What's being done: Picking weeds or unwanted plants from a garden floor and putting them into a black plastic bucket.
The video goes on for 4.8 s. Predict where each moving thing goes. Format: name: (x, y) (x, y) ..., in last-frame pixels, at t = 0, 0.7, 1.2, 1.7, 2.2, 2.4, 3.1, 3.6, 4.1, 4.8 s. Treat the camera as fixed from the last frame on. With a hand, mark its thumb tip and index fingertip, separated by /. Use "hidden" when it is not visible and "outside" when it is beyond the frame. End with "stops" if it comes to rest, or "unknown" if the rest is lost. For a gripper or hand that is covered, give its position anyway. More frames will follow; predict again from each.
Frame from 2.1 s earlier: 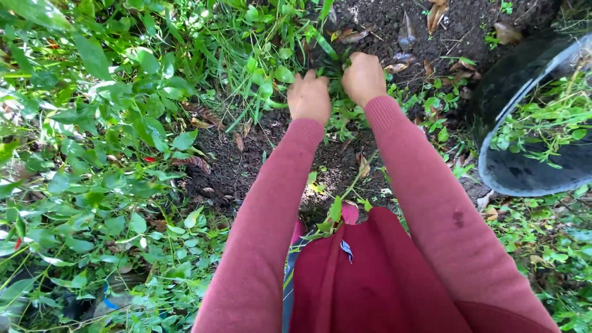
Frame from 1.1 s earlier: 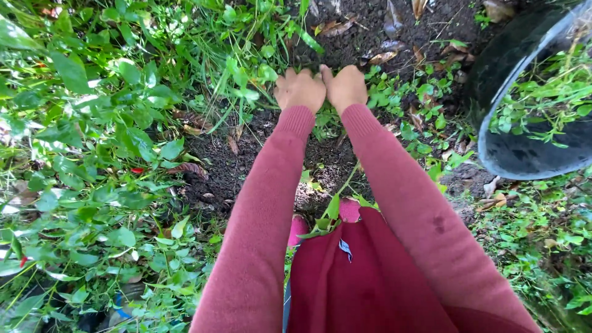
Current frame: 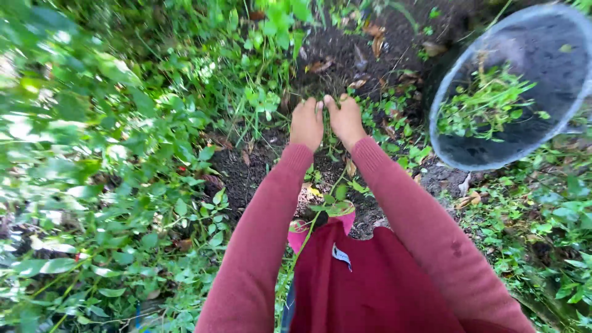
bunch of green weeds with roots: (327, 109) (439, 190) hidden hidden outside outside (547, 112) (524, 95) (524, 95) hidden
left hand: (320, 104)/(315, 107) (453, 221)/(462, 212) unknown
right hand: (328, 97)/(331, 102) (450, 143)/(452, 141) unknown

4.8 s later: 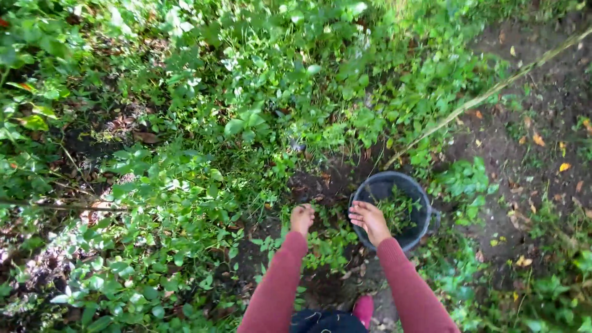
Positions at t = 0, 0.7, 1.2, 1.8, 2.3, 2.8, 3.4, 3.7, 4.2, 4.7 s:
small bunch of green weeds: hidden hidden (329, 208) (331, 210) (335, 206) (326, 206) (325, 207) (330, 206) (388, 219) (399, 222)
left hand: (311, 204)/(311, 205) (311, 226)/(310, 231) (325, 211)/(325, 201) (321, 211)/(317, 208) (316, 209)/(315, 205) (320, 210)/(320, 201) (319, 204)/(320, 205) (323, 203)/(322, 203) (383, 214)/(385, 212) (386, 221)/(397, 209)
right hand: (356, 206)/(352, 203) (343, 221)/(342, 219) (337, 208)/(342, 199) (333, 206)/(331, 210) (337, 208)/(336, 207) (330, 207)/(332, 200) (330, 209)/(331, 207) (335, 209)/(336, 204) (391, 220)/(392, 220) (396, 226)/(413, 219)

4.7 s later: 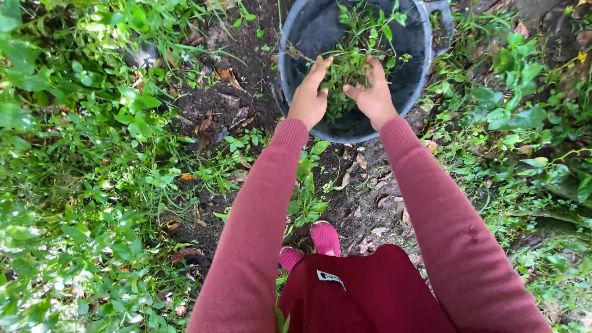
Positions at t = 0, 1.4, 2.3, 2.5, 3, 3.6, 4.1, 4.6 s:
bunch of leafy weeds with roots: hidden (225, 145) (218, 150) (219, 149) (219, 158) (216, 159) (213, 163) (237, 143)
left hand: (324, 91)/(329, 56) (216, 149)/(216, 141) (213, 154)/(211, 146) (216, 153)/(214, 147) (193, 163)/(191, 155) (200, 163)/(192, 160) (191, 168)/(191, 163) (191, 169)/(181, 158)
right hand: (345, 87)/(368, 55) (248, 135)/(253, 138) (220, 132)/(226, 140) (218, 133)/(222, 135) (212, 140)/(215, 145) (204, 149)/(218, 161) (204, 152)/(207, 155) (229, 132)/(239, 136)

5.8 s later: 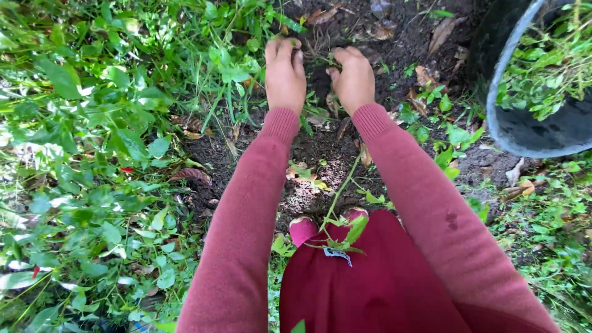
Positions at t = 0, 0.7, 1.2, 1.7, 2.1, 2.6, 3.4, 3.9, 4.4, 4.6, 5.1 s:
bunch of leafy weeds with roots: (328, 69) (304, 80) (295, 84) (287, 73) (290, 65) (294, 88) (300, 97) (298, 98) (306, 94) (308, 88) (342, 77)
left hand: (297, 57)/(296, 44) (272, 81)/(261, 57) (277, 63)/(269, 56) (273, 69)/(265, 56) (275, 73)/(269, 71) (279, 85)/(277, 85) (282, 90)/(280, 87) (276, 94)/(275, 89) (294, 92)/(295, 94) (294, 91)/(294, 92) (321, 69)/(317, 68)
right hand: (331, 71)/(335, 53) (306, 60)/(308, 50) (282, 61)/(279, 49) (281, 47)/(282, 50) (286, 43)/(282, 45) (288, 66)/(297, 74) (299, 80)/(301, 80) (296, 85)/(301, 89) (305, 95)/(308, 99) (298, 88)/(301, 92) (335, 59)/(341, 74)

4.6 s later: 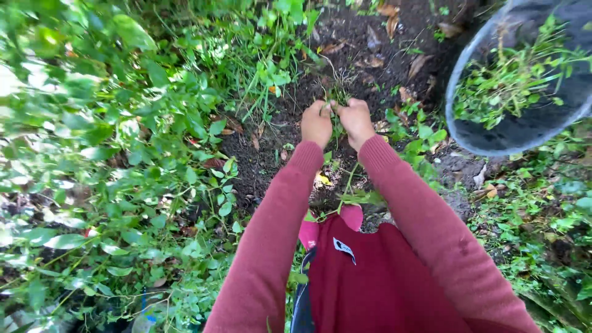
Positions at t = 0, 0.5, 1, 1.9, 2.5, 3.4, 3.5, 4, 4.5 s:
bunch of leafy weeds with roots: (336, 104) (380, 102) outside outside (585, 91) (520, 68) (517, 81) (517, 81) hidden
left hand: (327, 105)/(326, 106) (372, 96)/(367, 95) outside outside outside (535, 84)/(517, 66) (541, 87)/(528, 76) outside unknown
right hand: (331, 104)/(333, 107) (387, 91)/(387, 102) outside outside outside (556, 63)/(547, 59) (572, 69)/(561, 65) outside outside

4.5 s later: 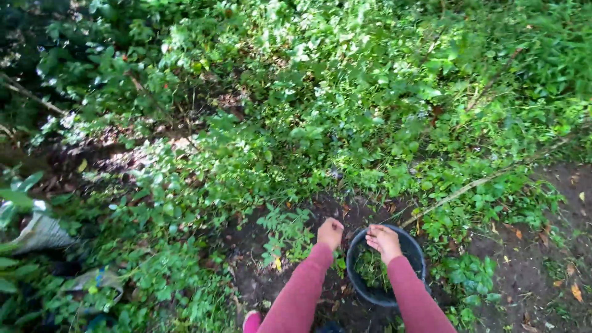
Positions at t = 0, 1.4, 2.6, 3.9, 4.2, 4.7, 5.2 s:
left hand: (342, 224)/(341, 225) (292, 187)/(292, 187) (302, 183)/(301, 183) (292, 182)/(293, 182) (296, 190)/(296, 191) (297, 208)/(297, 208) (304, 217)/(303, 216)
right hand: (372, 226)/(370, 226) (319, 187)/(319, 186) (314, 183)/(312, 181) (302, 182)/(301, 180) (305, 187)/(304, 187) (316, 209)/(316, 209) (311, 215)/(311, 220)

